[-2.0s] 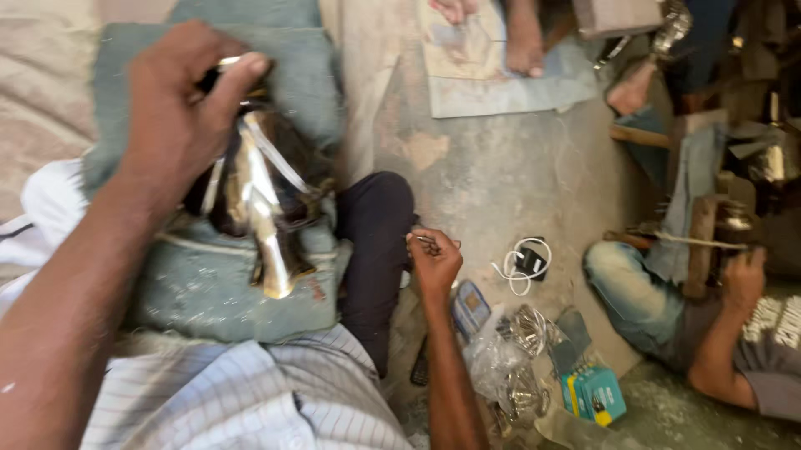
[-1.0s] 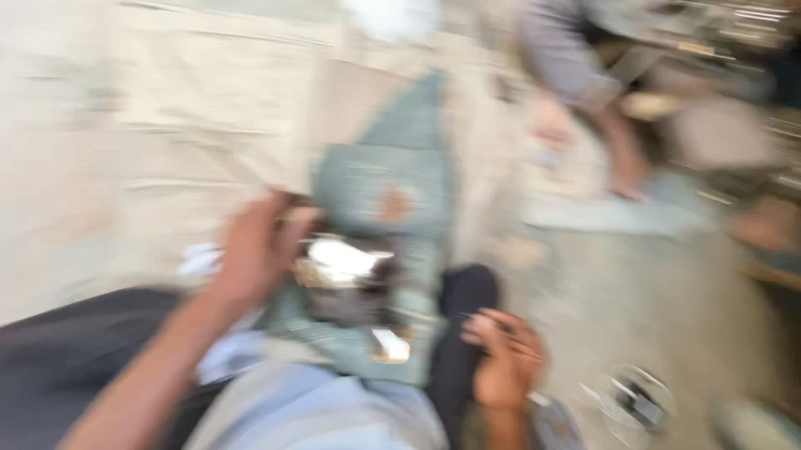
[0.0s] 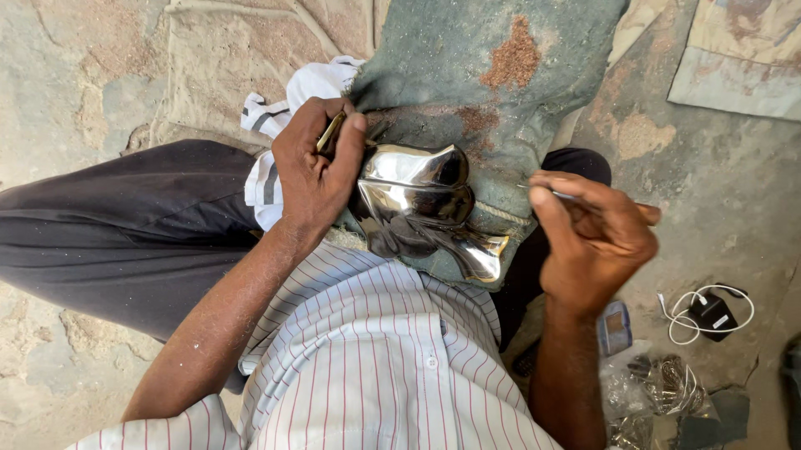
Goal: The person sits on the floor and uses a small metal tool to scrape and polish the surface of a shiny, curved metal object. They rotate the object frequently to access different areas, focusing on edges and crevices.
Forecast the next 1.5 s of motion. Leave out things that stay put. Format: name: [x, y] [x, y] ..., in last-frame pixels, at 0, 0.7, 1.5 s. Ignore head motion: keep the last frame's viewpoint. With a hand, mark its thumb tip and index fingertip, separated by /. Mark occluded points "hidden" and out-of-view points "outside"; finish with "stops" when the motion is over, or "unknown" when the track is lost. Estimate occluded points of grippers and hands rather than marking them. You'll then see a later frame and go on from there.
small wooden-handled scraping tool: [586, 202] [551, 157] [612, 238]
left hand: [359, 120]/[353, 120] [344, 101]/[375, 115] [464, 292]/[491, 290]
right hand: [543, 189]/[558, 182] [495, 158]/[516, 151] [590, 228]/[603, 231]

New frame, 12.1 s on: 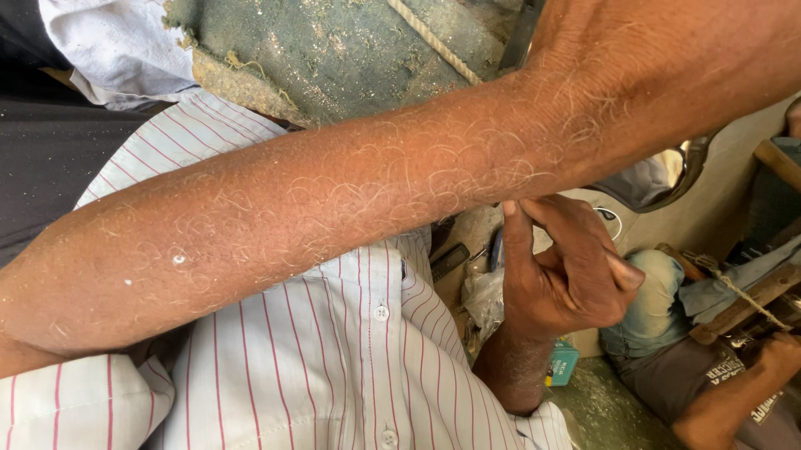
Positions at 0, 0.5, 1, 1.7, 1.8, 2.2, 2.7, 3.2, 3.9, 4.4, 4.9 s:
small wooden-handled scraping tool: [582, 244] [585, 224] [655, 122] outside outside outside outside outside outside outside outside
right hand: [509, 197]/[532, 202] [563, 208]/[584, 209] [592, 101]/[626, 95] outside outside outside outside outside outside outside outside

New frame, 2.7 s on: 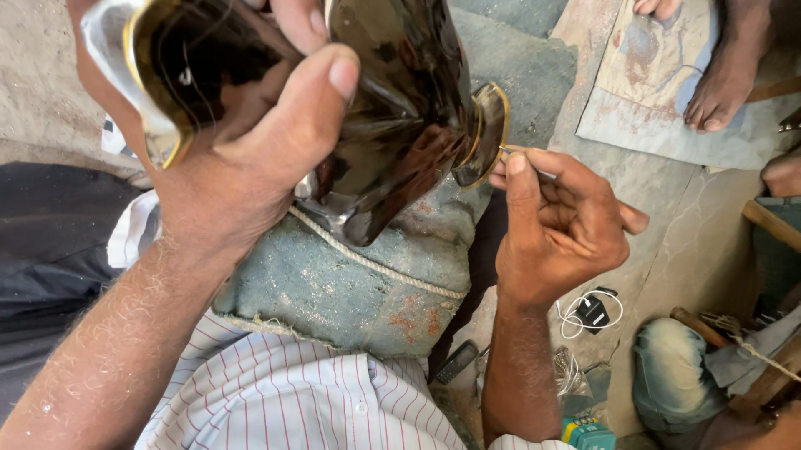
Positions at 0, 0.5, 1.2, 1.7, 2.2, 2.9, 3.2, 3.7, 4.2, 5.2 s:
shiny dark metal vase: [382, 112] [382, 133] [397, 124] [398, 131] [397, 144] [398, 142] [400, 136] [402, 140] [404, 136] [420, 135]
small wooden-handled scraping tool: [563, 185] [544, 220] [583, 131] [583, 135] [561, 188] [545, 203] [554, 218] [560, 215] [588, 164] [587, 132]
left hand: [352, 54]/[301, 31] [267, 73]/[254, 19] [323, 156]/[289, 55] [368, 114]/[371, 96] [318, 109]/[301, 95] [345, 84]/[310, 71] [336, 77]/[272, 69] [329, 108]/[282, 89] [339, 130]/[318, 63] [329, 154]/[346, 115]
right hand: [522, 158]/[536, 159] [510, 192]/[527, 188] [545, 122]/[561, 116] [540, 123]/[557, 110] [531, 166]/[547, 165] [534, 201]/[552, 199] [529, 195]/[545, 193] [528, 188]/[542, 185] [551, 153]/[576, 145] [537, 115]/[560, 101]

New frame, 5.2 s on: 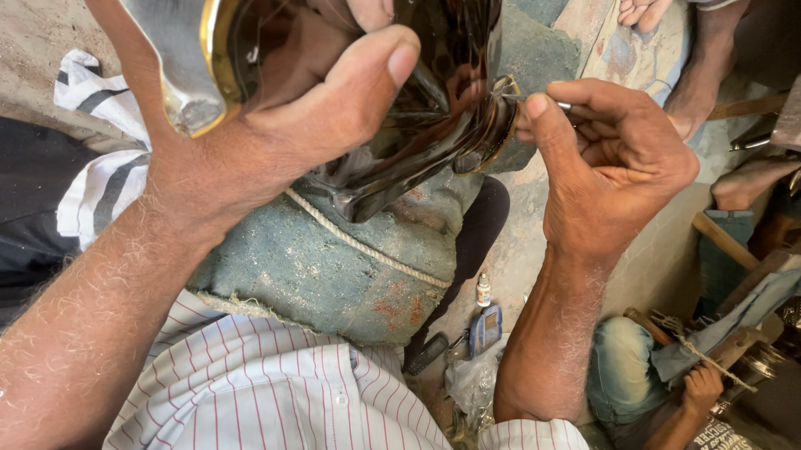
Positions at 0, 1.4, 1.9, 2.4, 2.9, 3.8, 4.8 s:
small wooden-handled scraping tool: [588, 115] [532, 198] [579, 142] [588, 113] [578, 122] [544, 184] [519, 197]
left hand: [319, 119]/[345, 73] outside/[271, 42] [326, 112]/[364, 58] [323, 130]/[355, 91] [324, 127]/[354, 76] [346, 30]/[319, 26] [355, 63]/[323, 30]
right hand: [540, 94]/[565, 82] [509, 175]/[521, 181] [546, 134]/[584, 131] [537, 91]/[564, 81] [537, 106]/[567, 97] [514, 151]/[533, 154] [491, 164]/[503, 176]

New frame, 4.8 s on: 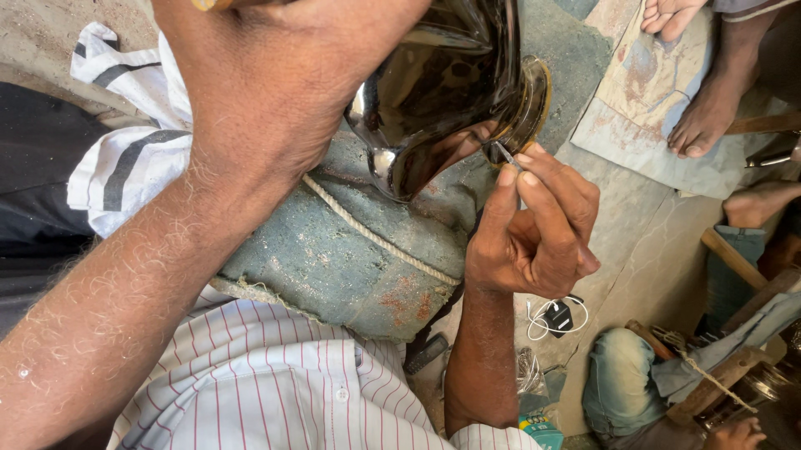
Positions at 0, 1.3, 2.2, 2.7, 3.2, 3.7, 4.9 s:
shiny dark metal vase: [428, 94] [566, 158] [404, 66] [398, 68] [412, 72] [417, 75] [397, 51]
small wooden-handled scraping tool: [538, 200] [539, 255] [566, 208] [592, 162] [624, 112] [633, 114] [553, 185]
left hand: [380, 52]/[349, 16] [502, 141]/[631, 89] [373, 42]/[261, 12] [362, 105]/[240, 12] [349, 139]/[180, 52] [369, 144]/[213, 36] [360, 22]/outside
right hand: [511, 165]/[524, 177] [521, 250]/[525, 248] [523, 347]/[550, 358] [548, 145]/[579, 129] [570, 89]/[594, 77] [565, 92]/[591, 82] [509, 150]/[534, 149]

